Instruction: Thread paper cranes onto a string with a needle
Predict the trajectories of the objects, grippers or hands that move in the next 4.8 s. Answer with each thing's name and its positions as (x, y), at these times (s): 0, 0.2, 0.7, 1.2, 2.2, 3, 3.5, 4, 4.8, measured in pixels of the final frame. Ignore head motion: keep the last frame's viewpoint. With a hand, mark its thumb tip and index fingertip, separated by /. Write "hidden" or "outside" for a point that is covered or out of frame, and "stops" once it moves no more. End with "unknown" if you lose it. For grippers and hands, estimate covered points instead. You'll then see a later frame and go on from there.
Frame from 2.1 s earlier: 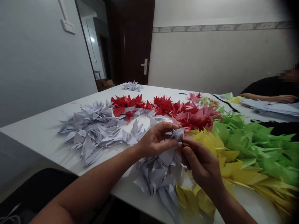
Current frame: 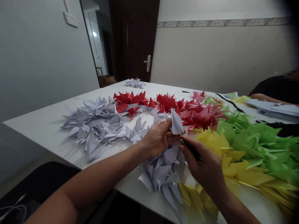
black-handled needle tool: (192, 151) (192, 150) (192, 148) (193, 149) (196, 147) (195, 147) (196, 148) (202, 145) (202, 144)
white paper crane: (176, 123) (179, 125) (170, 115) (160, 117) hidden hidden hidden hidden hidden
white paper crane: hidden hidden hidden hidden hidden (161, 102) (182, 124) (190, 129) (185, 121)
left hand: (172, 117)/(176, 122) (174, 117)/(177, 123) (165, 108)/(162, 113) (163, 112)/(158, 111) unknown
right hand: (183, 147)/(181, 137) (183, 146)/(181, 137) (184, 146)/(184, 138) (183, 146)/(183, 138) (186, 143)/(184, 135) (184, 143)/(183, 136) (187, 145)/(187, 136) (191, 143)/(191, 134) (191, 143)/(193, 134)

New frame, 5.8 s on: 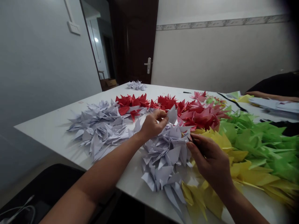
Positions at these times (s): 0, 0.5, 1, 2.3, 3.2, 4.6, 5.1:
black-handled needle tool: (198, 146) (212, 183) (189, 179) (166, 172) (181, 148) stops
pile of white paper cranes: (164, 159) (164, 159) (170, 147) (174, 133) stops
white paper crane: hidden hidden hidden (143, 119) (169, 128) (167, 133) (178, 139)
left hand: (168, 119)/(167, 118) (145, 152)/(142, 123) (161, 160)/(165, 132) (144, 120)/(144, 119) (169, 126)/(161, 127) (167, 137)/(165, 134) (166, 139)/(170, 144)
right hand: (188, 146)/(189, 136) (188, 182)/(190, 159) (180, 174)/(182, 159) (153, 172)/(151, 166) (173, 145)/(168, 139) (174, 145)/(170, 139) (174, 143)/(169, 142)

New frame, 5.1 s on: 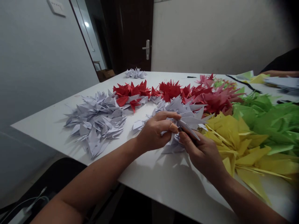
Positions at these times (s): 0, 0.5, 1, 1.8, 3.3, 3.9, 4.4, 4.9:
black-handled needle tool: (191, 138) (192, 139) (189, 138) (186, 140) (188, 139) (186, 139) (186, 138) (196, 132)
white paper crane: (186, 128) (187, 130) (170, 128) hidden hidden hidden hidden hidden
white paper crane: hidden hidden hidden (147, 118) (162, 127) (165, 130) (165, 130) (158, 118)
left hand: (171, 130)/(176, 135) (174, 132)/(179, 137) (155, 116)/(162, 110) (149, 125)/(150, 114) (169, 117)/(171, 117) (173, 122)/(174, 120) (172, 122)/(174, 120) (160, 111)/(163, 109)
right hand: (181, 133)/(175, 133) (179, 133)/(176, 137) (178, 135)/(174, 130) (176, 138)/(173, 132) (179, 137)/(174, 128) (180, 137)/(172, 133) (180, 137)/(173, 133) (189, 137)/(186, 124)

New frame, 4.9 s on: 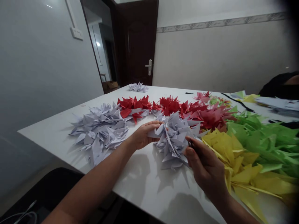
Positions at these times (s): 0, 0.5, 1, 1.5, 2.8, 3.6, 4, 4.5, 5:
black-handled needle tool: (193, 147) (183, 157) (185, 155) (187, 154) (185, 158) (189, 150) (188, 146) stops
white paper crane: (159, 132) (166, 143) (165, 149) (152, 124) hidden hidden hidden hidden hidden
white paper crane: hidden hidden hidden hidden (151, 121) (171, 137) (172, 132) (171, 133) (175, 137)
left hand: (161, 126)/(164, 124) (168, 130)/(174, 136) (169, 142)/(173, 138) (154, 120)/(154, 117) (151, 121)/(150, 122) (169, 132)/(166, 132) (170, 133)/(167, 133) (171, 134)/(169, 134) (173, 141)/(178, 135)
right hand: (187, 151)/(185, 139) (175, 155)/(172, 144) (177, 152)/(173, 142) (178, 152)/(176, 142) (175, 155)/(173, 145) (181, 149)/(179, 140) (184, 149)/(181, 139) (183, 153)/(179, 141) (183, 150)/(180, 139)

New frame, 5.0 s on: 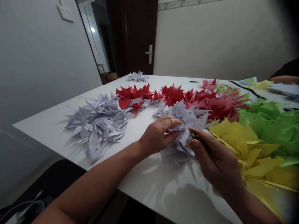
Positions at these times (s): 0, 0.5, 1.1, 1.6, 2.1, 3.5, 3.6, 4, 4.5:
black-handled needle tool: (196, 138) (195, 145) (194, 147) (191, 150) (190, 152) (187, 152) (187, 152) (198, 148) (229, 138)
white paper crane: (180, 128) (180, 130) (173, 127) (164, 119) hidden hidden hidden hidden hidden
white paper crane: hidden hidden hidden hidden (146, 103) (146, 108) (146, 107) (161, 100) (207, 123)
left hand: (177, 132)/(184, 125) (180, 134)/(187, 127) (174, 129)/(174, 121) (160, 113)/(164, 112) (145, 108)/(147, 103) (141, 104)/(142, 100) (141, 103)/(142, 98) (154, 101)/(157, 97) (198, 138)/(195, 139)
right hand: (191, 143)/(186, 130) (185, 141)/(181, 132) (184, 144)/(181, 134) (180, 147)/(177, 137) (180, 148)/(177, 138) (178, 150)/(174, 141) (178, 149)/(174, 141) (186, 143)/(184, 135) (210, 130)/(212, 124)

